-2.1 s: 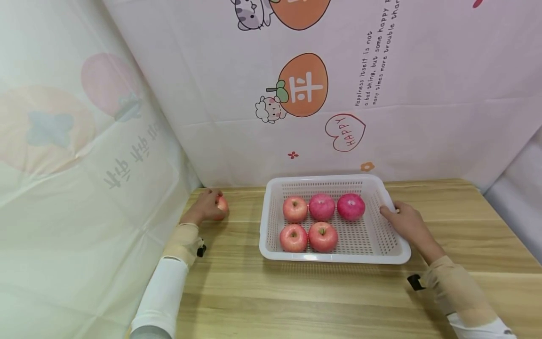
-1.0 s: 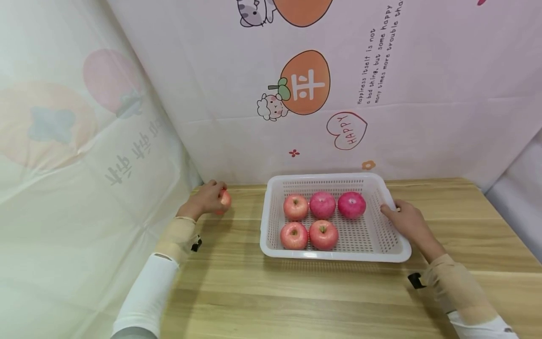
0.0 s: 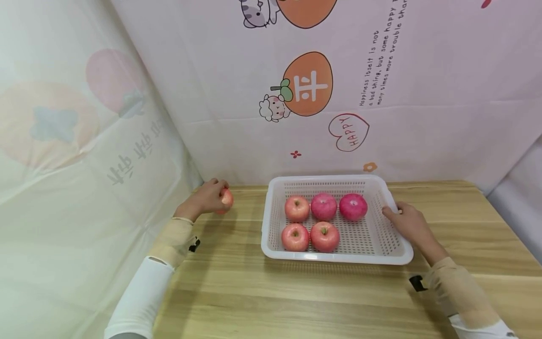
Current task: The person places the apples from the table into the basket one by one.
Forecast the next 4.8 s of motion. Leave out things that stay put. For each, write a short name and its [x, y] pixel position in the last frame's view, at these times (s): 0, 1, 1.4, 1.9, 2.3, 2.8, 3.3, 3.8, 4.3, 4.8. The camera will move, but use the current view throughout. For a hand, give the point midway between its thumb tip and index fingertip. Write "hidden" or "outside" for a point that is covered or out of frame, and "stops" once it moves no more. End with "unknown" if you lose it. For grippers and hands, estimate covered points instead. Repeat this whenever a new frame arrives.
light red apple: [223, 201] [227, 197] [230, 195] [235, 196] [242, 196] [250, 197] [257, 196] [267, 199] [275, 199] [282, 199]
left hand: [234, 197] [239, 195] [240, 194] [246, 194] [253, 195] [261, 196] [268, 196] [279, 199] [286, 200] [293, 200]

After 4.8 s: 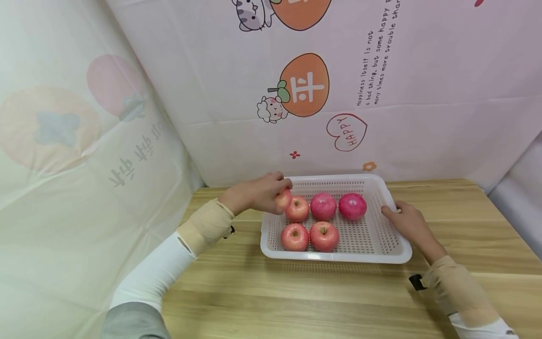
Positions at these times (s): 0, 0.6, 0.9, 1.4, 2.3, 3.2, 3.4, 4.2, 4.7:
light red apple: [280, 200] [287, 201] [291, 201] [298, 203] [309, 206] [323, 210] [327, 212] [335, 215] [342, 217]
left hand: [291, 200] [299, 202] [303, 202] [311, 204] [321, 207] [336, 213] [339, 214] [347, 215] [355, 218]

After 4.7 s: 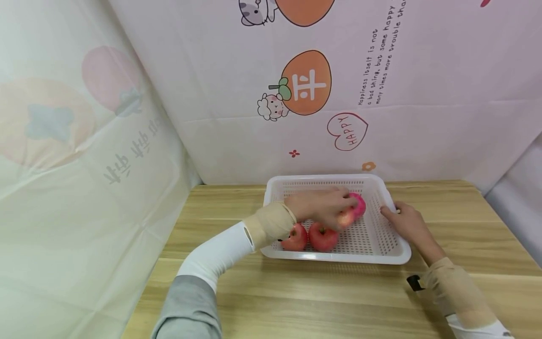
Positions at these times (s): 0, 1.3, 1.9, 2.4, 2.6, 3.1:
light red apple: [342, 218] [361, 224] [363, 231] [362, 237] [361, 238] hidden
left hand: [355, 218] [372, 227] [377, 234] [377, 239] [377, 240] unknown

